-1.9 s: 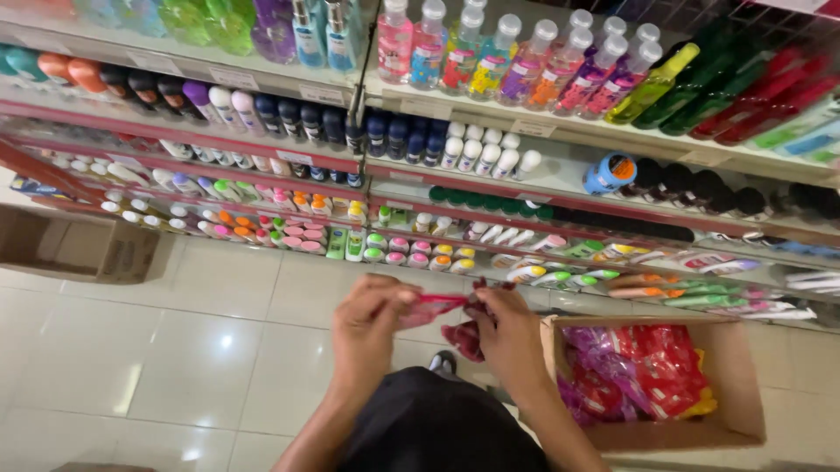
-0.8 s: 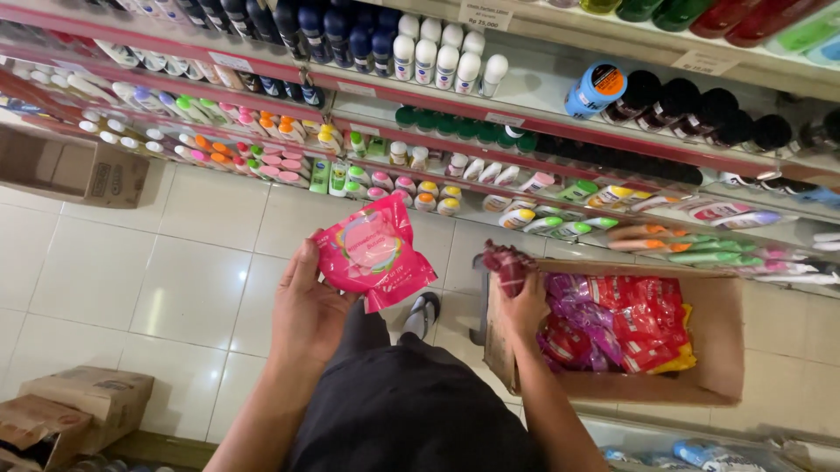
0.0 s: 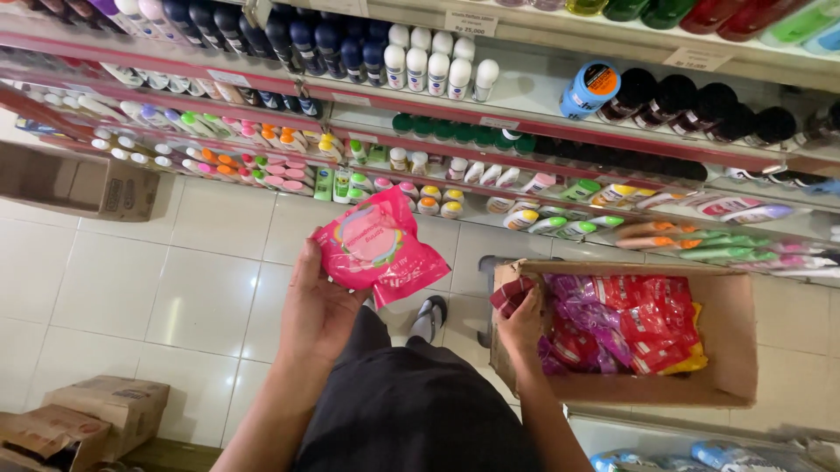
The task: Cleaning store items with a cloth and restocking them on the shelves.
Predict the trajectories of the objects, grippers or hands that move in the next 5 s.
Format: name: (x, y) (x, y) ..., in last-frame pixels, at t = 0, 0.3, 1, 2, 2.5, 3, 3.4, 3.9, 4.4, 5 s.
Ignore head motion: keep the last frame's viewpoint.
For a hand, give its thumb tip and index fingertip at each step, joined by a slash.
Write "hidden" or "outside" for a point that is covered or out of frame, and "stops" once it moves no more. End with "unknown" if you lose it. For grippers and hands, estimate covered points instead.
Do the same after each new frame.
pink Stella air freshener pouch: (378, 246) (377, 240) (402, 257) (444, 299) (423, 309) (424, 294) (414, 295) (341, 179) hidden hidden
left hand: (306, 244)/(327, 232) (303, 244)/(329, 229) (326, 262)/(344, 245) (422, 285)/(414, 244) (418, 259)/(409, 248) (415, 252)/(417, 231) (404, 240)/(404, 223) (309, 93)/(311, 81) unknown
right hand: (501, 307)/(537, 284) (507, 298)/(535, 278) (454, 297)/(444, 268) (473, 280)/(477, 263) (460, 271)/(463, 252) (444, 246)/(420, 218) (435, 210)/(421, 183) (317, 12)/outside unknown

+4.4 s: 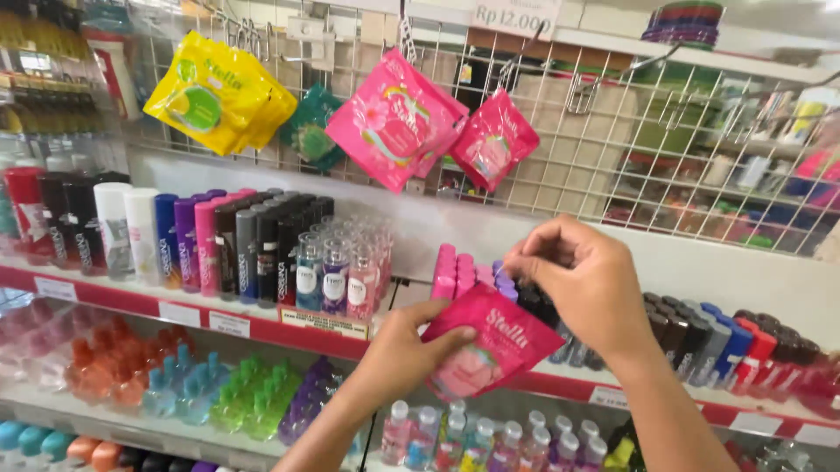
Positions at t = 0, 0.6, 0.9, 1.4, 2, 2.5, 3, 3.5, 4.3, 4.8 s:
pink Stella air freshener pouch: (488, 344) (509, 152) (505, 134) (504, 124) (498, 131) hidden hidden hidden hidden hidden
left hand: (470, 330)/(462, 309) (473, 156)/(479, 160) (471, 132)/(478, 138) (468, 126)/(475, 130) (459, 135)/(458, 139) outside outside outside outside outside
right hand: (518, 258)/(529, 255) (520, 81)/(527, 73) (518, 66)/(518, 64) (543, 97)/(562, 87) (504, 177)/(502, 180) outside outside outside outside outside

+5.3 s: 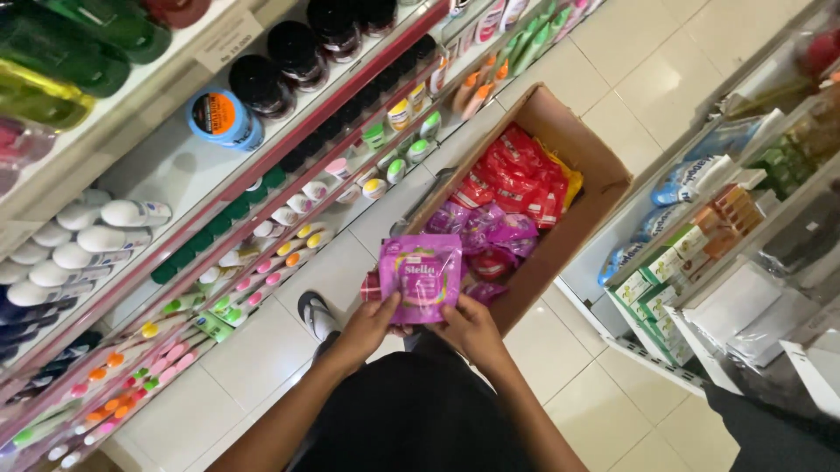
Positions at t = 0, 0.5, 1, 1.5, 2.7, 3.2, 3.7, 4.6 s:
red plaid cloth: (371, 287) (371, 287) (379, 282) (71, 414) (88, 436) outside outside outside
purple Stella air freshener pouch: (420, 278) (332, 357) (251, 345) outside outside outside outside hidden
left hand: (396, 296)/(408, 313) (295, 336)/(323, 322) (205, 347)/(247, 319) outside/(77, 395) outside outside outside outside
right hand: (448, 303)/(436, 303) (376, 346)/(371, 350) (382, 288)/(391, 264) (91, 459)/(96, 379) (110, 435)/(108, 381) outside outside outside

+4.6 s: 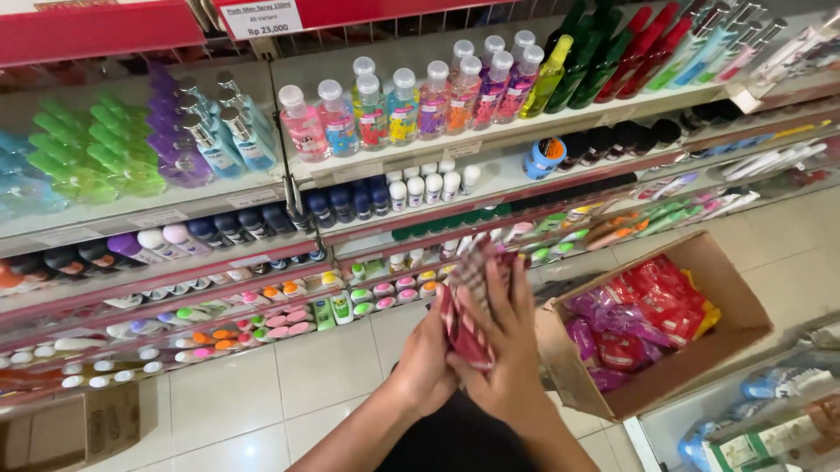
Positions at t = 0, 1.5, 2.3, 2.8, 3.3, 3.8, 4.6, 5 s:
red plaid cloth: (472, 299) (515, 309) (497, 300) (515, 341) (581, 285) (633, 275) (634, 258) (615, 227)
purple Stella air freshener pouch: hidden (438, 284) (464, 269) (487, 274) (518, 259) (594, 218) (587, 224) (594, 246)
left hand: (429, 285)/(478, 281) (399, 263)/(440, 258) (426, 250)/(461, 225) (446, 243)/(479, 234) (488, 247)/(515, 237) (606, 286)/(582, 249) (542, 221)/(587, 206) (549, 230)/(575, 209)
right hand: (462, 330)/(490, 275) (527, 314)/(521, 284) (491, 314)/(493, 287) (536, 291)/(519, 282) (567, 310)/(579, 291) (623, 306)/(615, 245) (622, 278)/(630, 234) (638, 253)/(636, 201)

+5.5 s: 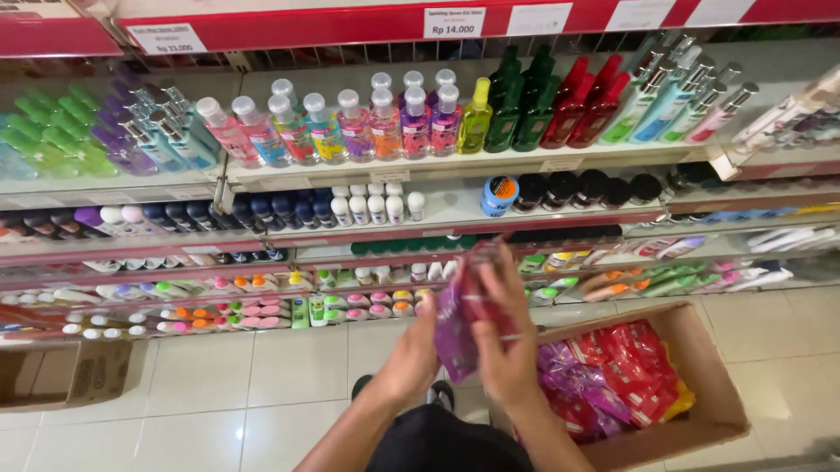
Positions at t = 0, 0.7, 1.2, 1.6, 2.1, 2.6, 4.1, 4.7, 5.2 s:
red plaid cloth: (486, 295) (452, 349) (453, 367) (460, 360) (521, 333) (466, 343) (444, 347) (492, 356) (480, 367)
purple Stella air freshener pouch: (454, 328) (413, 264) (407, 271) (411, 286) (405, 309) (406, 330) (429, 336) (419, 334) (435, 331)
left hand: (419, 287)/(458, 267) (412, 282)/(423, 266) (436, 298)/(428, 278) (437, 309)/(428, 286) (354, 312)/(380, 297) (357, 324)/(391, 305) (387, 313)/(442, 307) (373, 305)/(419, 300) (404, 310)/(432, 315)
right hand: (491, 313)/(492, 269) (445, 359)/(462, 313) (435, 370)/(437, 339) (455, 360)/(453, 310) (517, 344)/(522, 304) (460, 329)/(456, 310) (435, 371)/(436, 329) (475, 402)/(476, 360) (467, 318)/(463, 300)

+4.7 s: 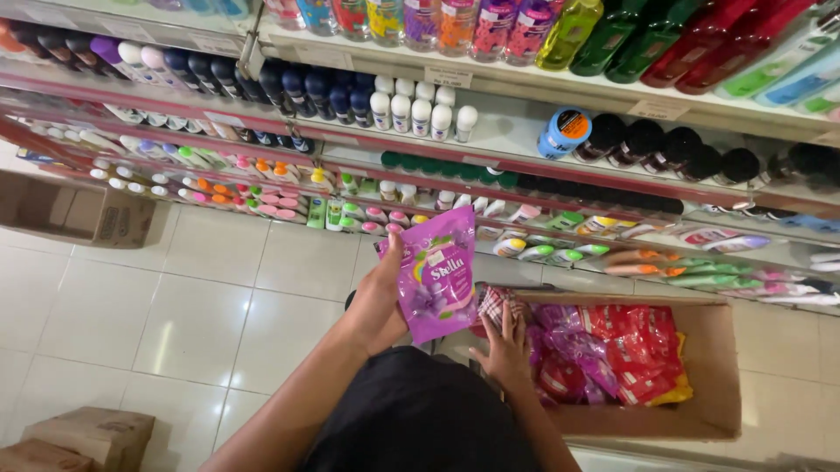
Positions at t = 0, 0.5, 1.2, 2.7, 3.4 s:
purple Stella air freshener pouch: (434, 274) (451, 275) (455, 205) hidden hidden
left hand: (392, 232)/(445, 238) (425, 246)/(453, 258) (431, 217)/(443, 176) unknown
right hand: (469, 351)/(482, 312) (491, 271)/(493, 251) (514, 119)/(522, 98) unknown

